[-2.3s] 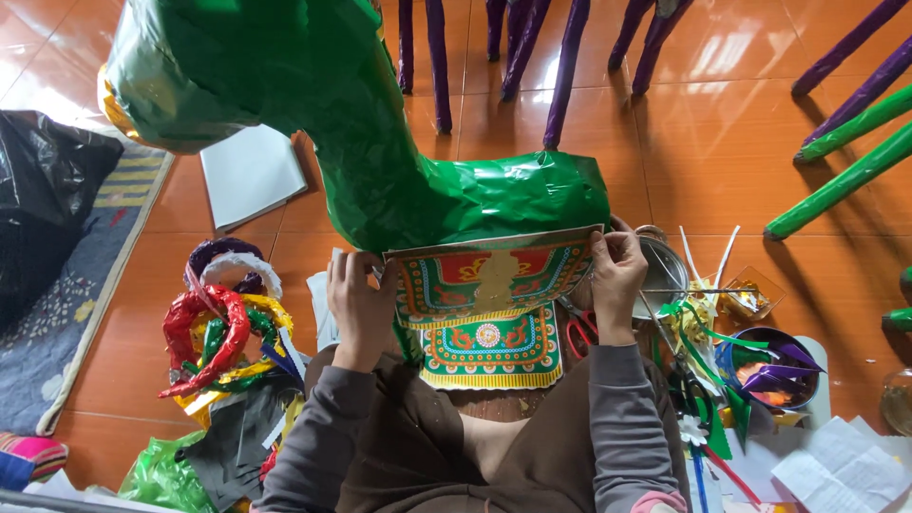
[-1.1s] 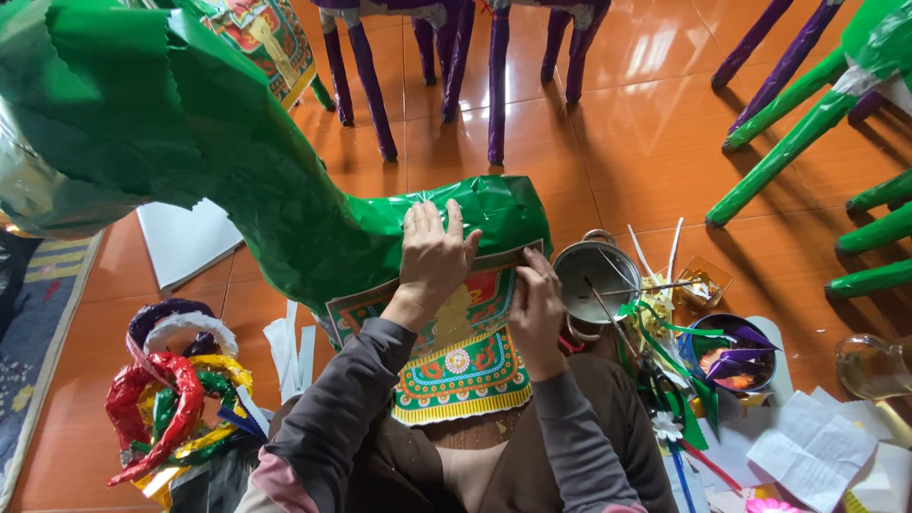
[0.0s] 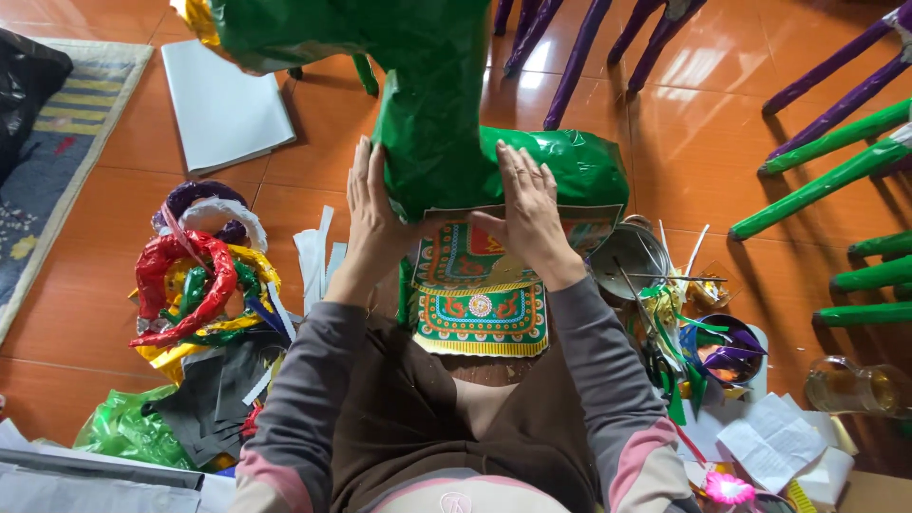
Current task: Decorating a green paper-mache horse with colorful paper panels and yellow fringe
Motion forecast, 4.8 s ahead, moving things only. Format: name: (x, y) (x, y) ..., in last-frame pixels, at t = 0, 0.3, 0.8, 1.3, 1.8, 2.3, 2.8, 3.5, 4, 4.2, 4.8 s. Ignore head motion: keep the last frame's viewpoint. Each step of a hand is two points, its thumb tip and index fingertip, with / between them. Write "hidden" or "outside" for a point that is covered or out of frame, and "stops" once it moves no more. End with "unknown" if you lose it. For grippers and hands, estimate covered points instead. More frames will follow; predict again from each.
green paper-mache horse: (432, 128) (435, 139) (439, 154) (439, 154) (439, 154) (439, 154) (439, 154) (439, 154) (439, 154) (439, 154) (442, 104)
white fringed paper strip: (322, 242) (322, 242) (322, 242) (322, 242) (322, 242) (313, 234) (313, 247) (376, 276) (377, 289) (358, 213) (371, 117)
left hand: (446, 220)/(376, 145) (441, 211)/(369, 137) (303, 237)/(269, 200) (246, 388)/(247, 389) (247, 373)/(252, 373) (327, 250)/(321, 240) (328, 228)/(327, 222) (359, 267)/(359, 256) (364, 253)/(357, 236) (329, 177)/(264, 103) (340, 40)/outside
right hand: (467, 217)/(501, 146) (465, 212)/(494, 142) (495, 272)/(494, 255) (481, 341)/(481, 340) (479, 341)/(482, 344) (485, 350)/(487, 349) (483, 355)/(485, 355) (395, 299)/(392, 284) (368, 236)/(370, 231) (360, 119)/(378, 126) outside

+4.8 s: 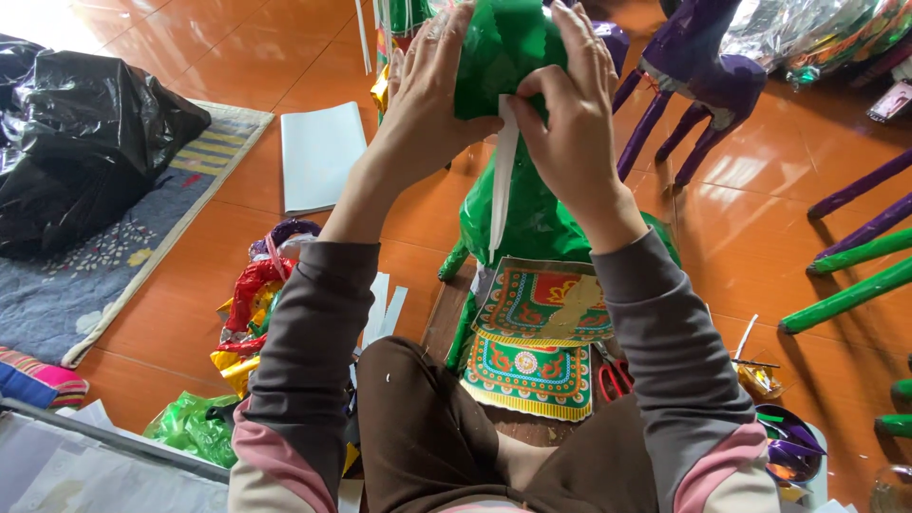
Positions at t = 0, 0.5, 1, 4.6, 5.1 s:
green paper-mache horse: (530, 178) (530, 175) (528, 169) (517, 198) (517, 198)
left hand: (498, 124)/(470, 6) (504, 110)/(474, 15) (503, 93)/(469, 5) unknown
right hand: (510, 89)/(526, 98) (515, 92)/(540, 88) (525, 90)/(551, 84) (768, 425)/(758, 418) (787, 356)/(798, 351)

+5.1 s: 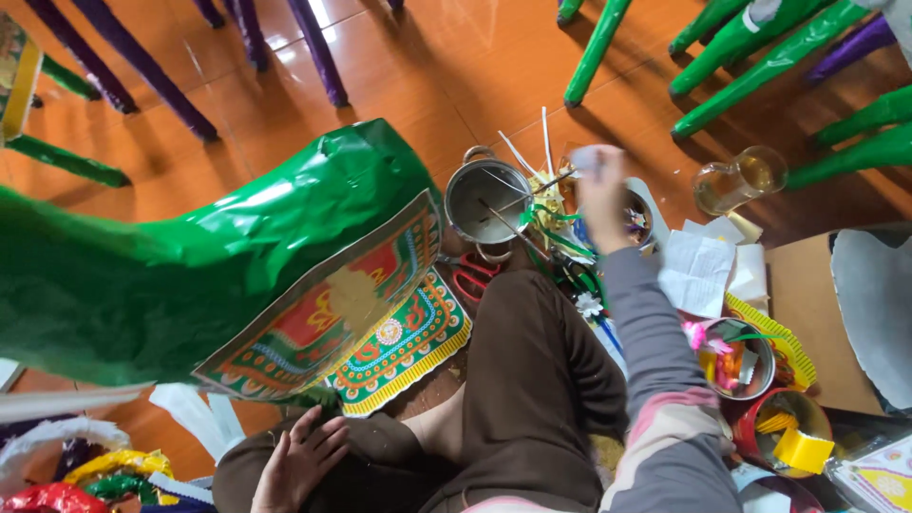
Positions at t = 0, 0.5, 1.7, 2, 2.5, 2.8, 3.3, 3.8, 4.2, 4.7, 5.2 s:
green paper-mache horse: (185, 292) (185, 292) (185, 292) (185, 292) (185, 292) (185, 292) (97, 251) (82, 271) (82, 286) (80, 299) (39, 330)
colorful paper eye cutout: (584, 160) hidden (308, 428) (242, 493) outside outside outside outside outside outside outside
left hand: (284, 433)/(319, 408) (280, 431)/(317, 406) (279, 454)/(275, 463) (238, 485)/(219, 505) outside unknown
right hand: (585, 163)/(590, 152) (445, 215)/(455, 229) (333, 400)/(298, 373) (272, 492)/(212, 472) outside outside outside unknown

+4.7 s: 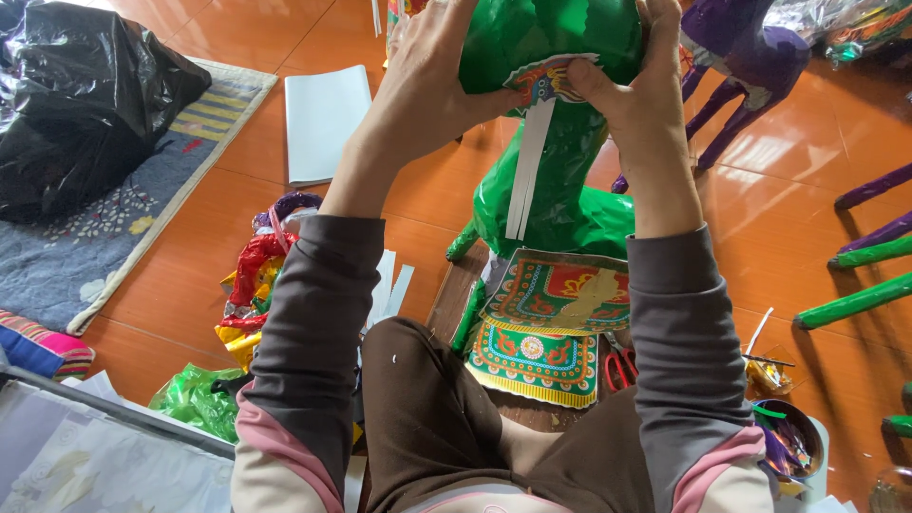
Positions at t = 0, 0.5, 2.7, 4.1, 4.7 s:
gold paper trim strip with white back: hidden hidden (313, 439) (443, 349) (545, 363)
left hand: (530, 94)/outside (522, 72)/(493, 9) (313, 267)/(302, 247) (447, 378)/(437, 349) (515, 337)/(526, 323)
right hand: (569, 62)/outside (571, 56)/outside (525, 386)/(522, 379) (454, 363)/(467, 343) (520, 328)/(513, 298)

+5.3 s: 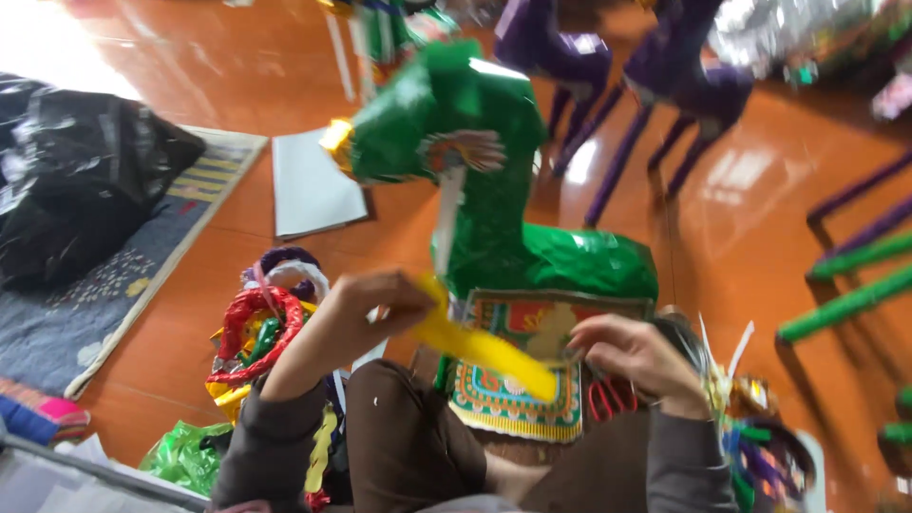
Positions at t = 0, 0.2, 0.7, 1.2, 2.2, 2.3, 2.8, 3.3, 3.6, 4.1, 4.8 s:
gold paper trim strip with white back: (482, 346) (455, 387) (491, 394) (528, 404) (579, 313) (586, 326) (604, 303) (586, 287) (583, 283) (581, 276) (579, 276)
thin wooden glue stick: hidden hidden (702, 385) (622, 388) (625, 386) (642, 336) (669, 211) (703, 367) (662, 381) (618, 348) (613, 362)
left hand: (425, 318)/(434, 312) (423, 369)/(432, 362) (459, 400)/(472, 392) (516, 372)/(516, 367) (559, 288)/(571, 283) (577, 302)/(590, 292) (595, 369)/(595, 347) (573, 350)/(573, 342) (567, 347)/(569, 338) (567, 336)/(573, 329) (567, 336)/(575, 325)
right hand: (596, 352)/(583, 333) (673, 359)/(673, 361) (671, 412)/(670, 402) (634, 396)/(633, 386) (617, 409)/(603, 402) (623, 371)/(614, 362) (622, 251)/(619, 258) (686, 382)/(684, 387) (665, 401)/(660, 394) (648, 392)/(641, 371) (640, 400)/(638, 384)

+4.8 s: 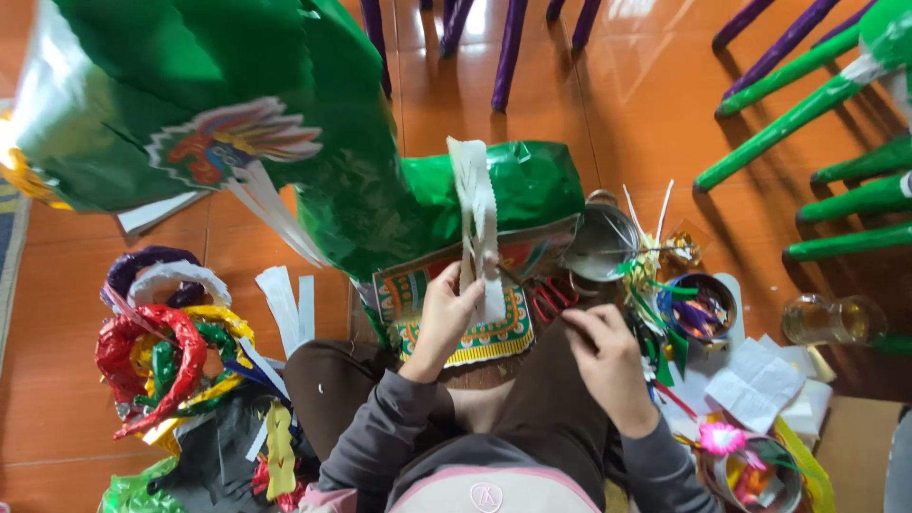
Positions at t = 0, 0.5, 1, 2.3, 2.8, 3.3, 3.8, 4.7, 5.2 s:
gold paper trim strip with white back: (476, 228) (474, 224) (477, 232) (484, 246) (487, 240) (491, 234) (500, 234) (508, 233) (494, 229)
thin wooden glue stick: (539, 295) (531, 349) (580, 255) (506, 206) (537, 277) (512, 296) (528, 346) (600, 290) hidden
left hand: (485, 282)/(491, 265) (489, 273)/(490, 260) (487, 290)/(480, 268) (498, 302)/(489, 268) (492, 294)/(478, 254) (496, 286)/(490, 256) (485, 264)/(494, 247) (502, 242)/(487, 231) (488, 240)/(484, 228)
right hand: (572, 328)/(567, 313) (557, 384)/(551, 372) (591, 279)/(589, 270) (555, 242)/(537, 225) (562, 299)/(546, 274) (556, 342)/(542, 317) (567, 390)/(557, 370) (617, 322)/(614, 309) (515, 310)/(510, 306)

